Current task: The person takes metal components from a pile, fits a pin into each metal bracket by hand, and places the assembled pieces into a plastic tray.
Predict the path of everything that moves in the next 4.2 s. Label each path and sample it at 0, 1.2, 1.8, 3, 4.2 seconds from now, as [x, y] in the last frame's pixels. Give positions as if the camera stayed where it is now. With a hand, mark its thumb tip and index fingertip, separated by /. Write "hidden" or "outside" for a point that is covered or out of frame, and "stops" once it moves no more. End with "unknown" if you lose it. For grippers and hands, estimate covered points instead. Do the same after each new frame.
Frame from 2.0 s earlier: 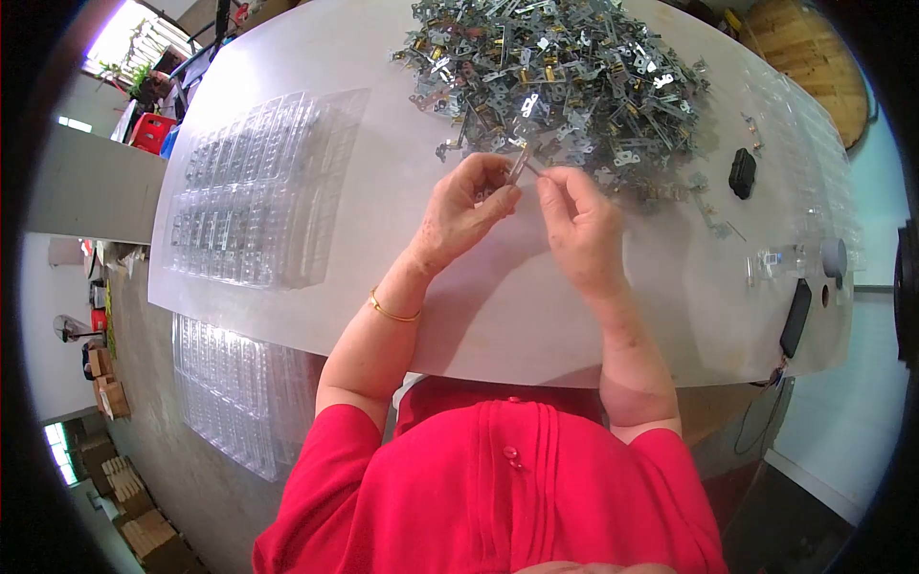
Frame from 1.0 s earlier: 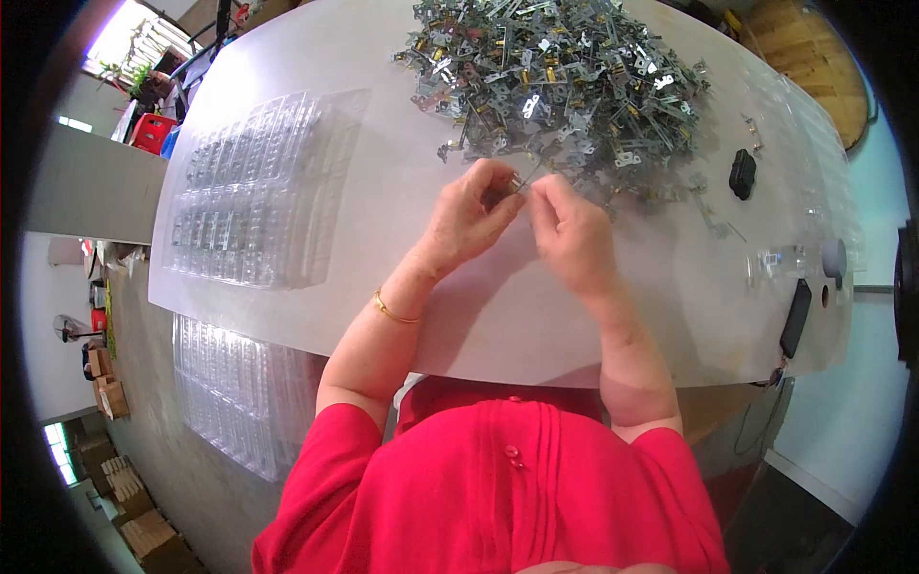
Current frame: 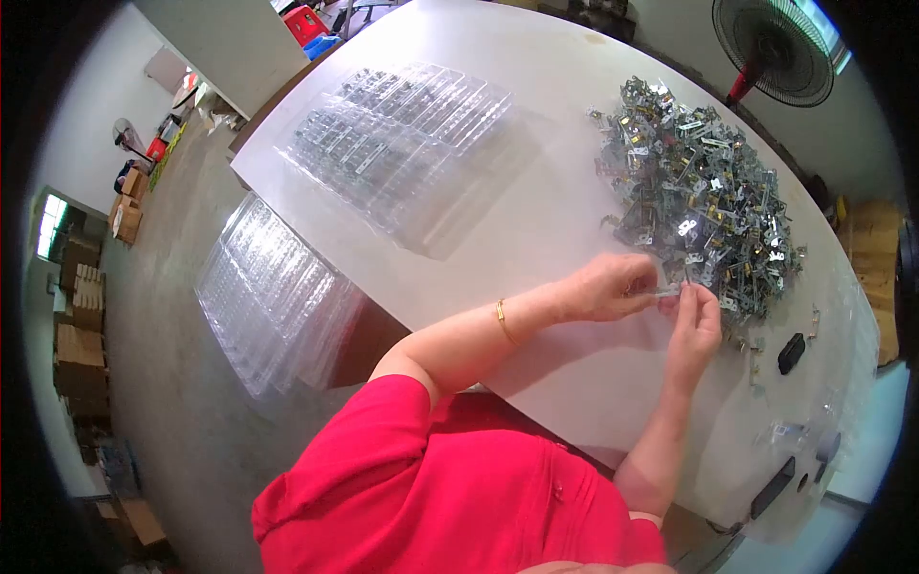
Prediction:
thin metal pin: [686, 278] [606, 286] [600, 289] [600, 293] [618, 287]
slotted metal bracket: [665, 293] [459, 70] [420, 86] hidden hidden
left hand: [647, 302]/[647, 285] [452, 80]/[448, 79] [421, 94]/[412, 96] [492, 92]/[486, 92] [623, 232]/[611, 227]
right hand: [691, 290]/[684, 286] [615, 297]/[616, 296] [612, 297]/[616, 296] [612, 304]/[616, 301] [626, 302]/[630, 300]

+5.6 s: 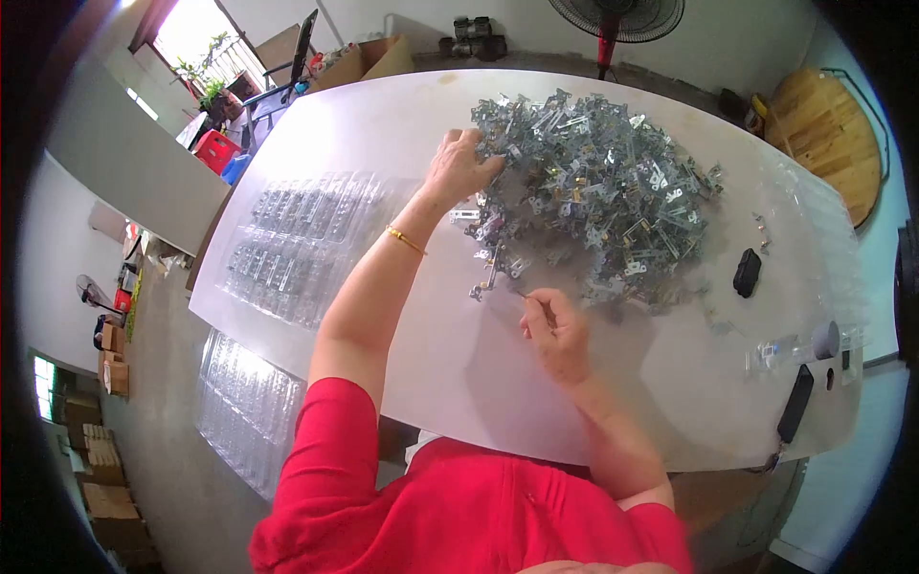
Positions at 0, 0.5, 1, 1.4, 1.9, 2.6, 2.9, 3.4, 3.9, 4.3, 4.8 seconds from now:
thin metal pin: [518, 294] [510, 299] [506, 302] [495, 310] [505, 307] [543, 278] hidden hidden hidden hidden hidden
left hand: [499, 160]/[478, 133] [510, 155]/[496, 133] [509, 160]/[497, 144] [507, 170]/[492, 165] [511, 179]/[492, 176] [497, 304]/[478, 288] [500, 316]/[485, 307] [497, 306]/[490, 303] [496, 297]/[489, 297] [524, 313]/[508, 306] [536, 312]/[524, 292]
right hand: [528, 304]/[528, 303] [520, 311]/[519, 309] [516, 315]/[516, 312] [506, 319]/[505, 318] [514, 314]/[512, 315] [551, 286]/[545, 284] [534, 294]/[531, 292] [579, 281]/[574, 273] [604, 273]/[596, 267] [594, 273]/[586, 269] [615, 276]/[609, 269]

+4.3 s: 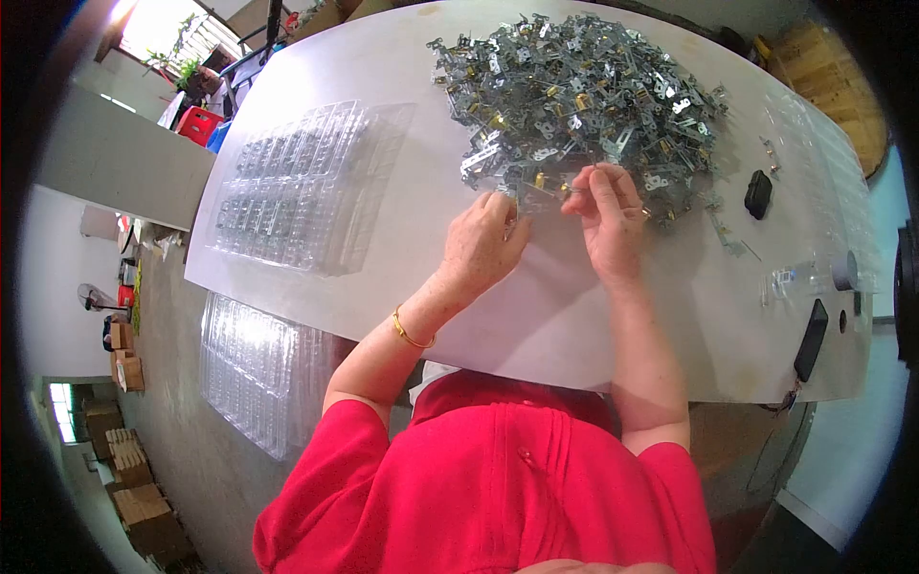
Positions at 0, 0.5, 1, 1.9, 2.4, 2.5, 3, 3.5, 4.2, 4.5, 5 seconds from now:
thin metal pin: hidden hidden [533, 198] [553, 178] [557, 179] [556, 182] [552, 182] [548, 177] [551, 177] [546, 182] hidden
slotted metal bracket: [510, 224] [519, 230] [524, 196] [522, 193] [540, 179] [543, 181] [541, 192] [506, 195] [523, 189] [546, 194] [556, 205]
left hand: [526, 223]/[508, 216] [539, 220]/[525, 200] [510, 150]/[536, 163] [516, 168]/[522, 184] [528, 181]/[522, 188] [529, 182]/[524, 188] [543, 200]/[531, 197] [505, 162]/[516, 181] [516, 172]/[518, 189] [533, 186]/[528, 198] [548, 208]/[540, 215]
right hand: [599, 173]/[590, 170] [624, 176]/[616, 167] [551, 210]/[544, 197] [561, 189]/[554, 191] [562, 190]/[563, 183] [561, 189]/[563, 178] [560, 186]/[563, 182] [558, 189]/[555, 186] [561, 186]/[558, 184] [566, 188]/[554, 181] [582, 178]/[574, 177]

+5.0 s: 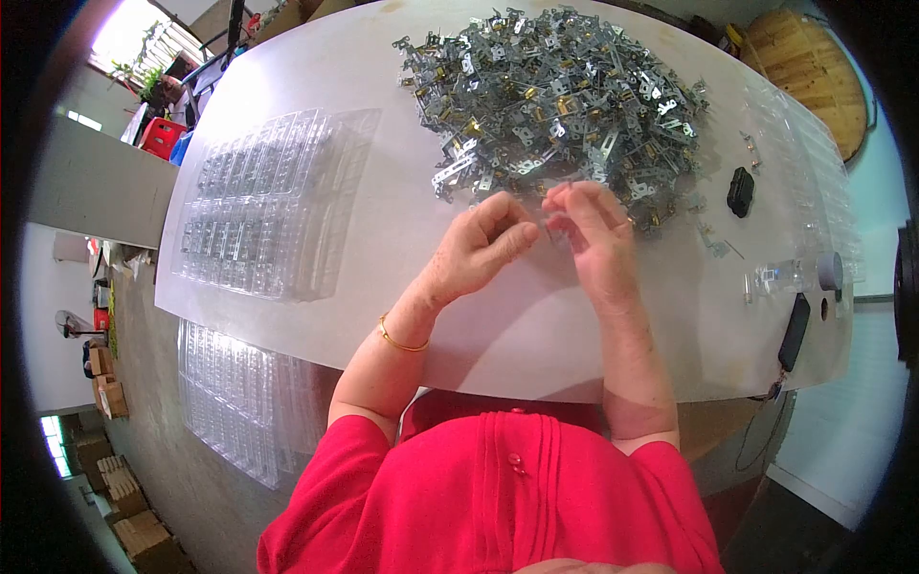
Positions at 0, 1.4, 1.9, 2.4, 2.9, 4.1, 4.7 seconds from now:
thin metal pin: hidden [549, 187] [523, 200] [534, 202] [531, 202] [537, 190] [542, 200]
slotted metal bracket: [543, 224] [496, 212] [510, 201] [517, 199] [522, 206] [510, 205] [535, 222]
left hand: [534, 228]/[525, 234] [485, 183]/[507, 199] [506, 191]/[516, 212] [515, 202]/[506, 212] [524, 219]/[512, 217] [506, 197]/[512, 217] [537, 238]/[525, 235]
right hand: [571, 195]/[562, 193] [553, 200]/[544, 196] [539, 208]/[533, 209] [542, 207]/[548, 202] [543, 208]/[546, 201] [549, 203]/[549, 193] [546, 212]/[539, 208]

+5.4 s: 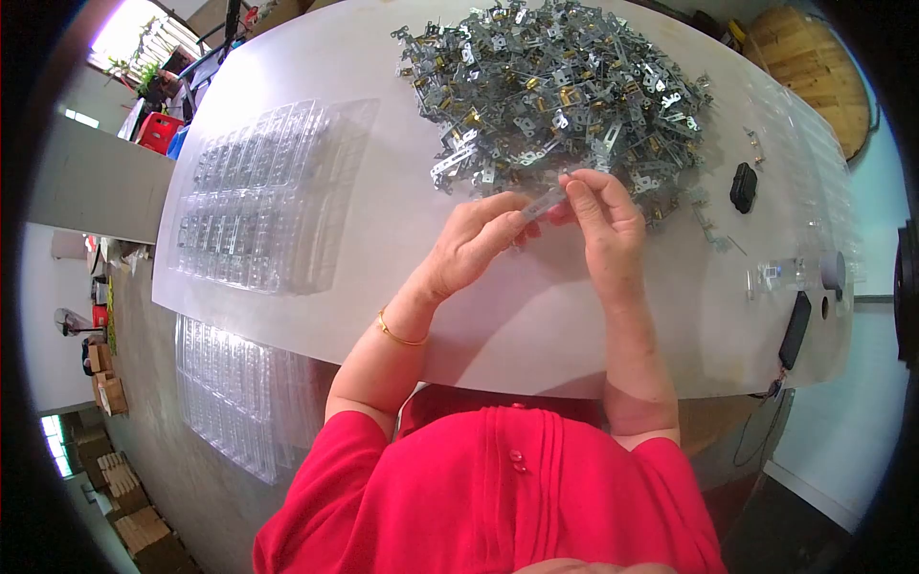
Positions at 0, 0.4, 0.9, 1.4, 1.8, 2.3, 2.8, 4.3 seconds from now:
thin metal pin: [567, 172] [553, 174] [542, 188] [540, 192] [512, 203] [491, 215] [495, 212] [528, 192]
slotted metal bracket: [541, 204] [530, 175] [531, 191] [523, 178] [408, 151] [398, 176] [382, 172] hidden
left hand: [525, 221]/[534, 213] [520, 203]/[524, 189] [526, 210]/[523, 186] [516, 201]/[510, 177] [407, 173]/[401, 170] [392, 193]/[389, 191] [383, 186]/[377, 189] [276, 200]/[275, 202]
right hand: [573, 185]/[565, 177] [565, 194]/[564, 180] [550, 204]/[551, 197] [550, 203]/[552, 193] [529, 214]/[529, 204] [511, 224]/[509, 215] [515, 219]/[510, 212] [538, 205]/[535, 201]

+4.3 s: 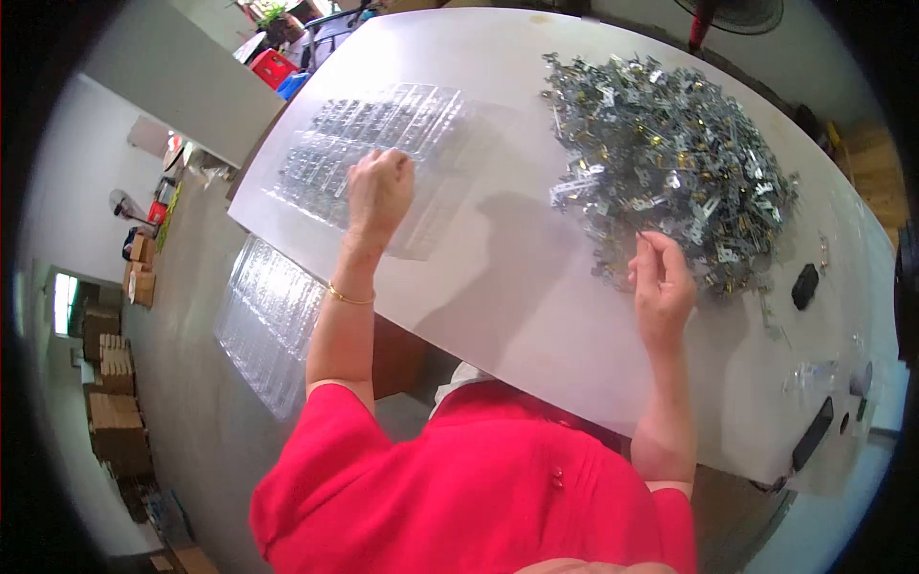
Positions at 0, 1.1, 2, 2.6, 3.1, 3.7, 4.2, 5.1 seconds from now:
thin metal pin: [638, 231] [660, 227] [652, 230] [650, 231] [652, 229] [654, 228] [630, 234] [628, 237]
metal bracket with brass fitting: hidden [612, 250] [556, 229] [539, 231] [535, 220] stops
slotted metal bracket: hidden hidden [602, 250] [602, 250] [612, 247] [624, 244] [621, 220] [623, 231]
left hand: [409, 162]/[405, 164] [616, 280]/[600, 274] [546, 218]/[539, 228] [524, 207]/[522, 204] [591, 246]/[584, 238] [612, 226]/[615, 243] [605, 222]/[611, 245] [611, 243]/[609, 237]
right hand: [642, 244]/[640, 241] [663, 239]/[659, 236] [655, 239]/[654, 236] [654, 240]/[651, 237] [655, 240]/[652, 237] [659, 240]/[658, 238] [636, 245]/[637, 244] [633, 247]/[638, 239]

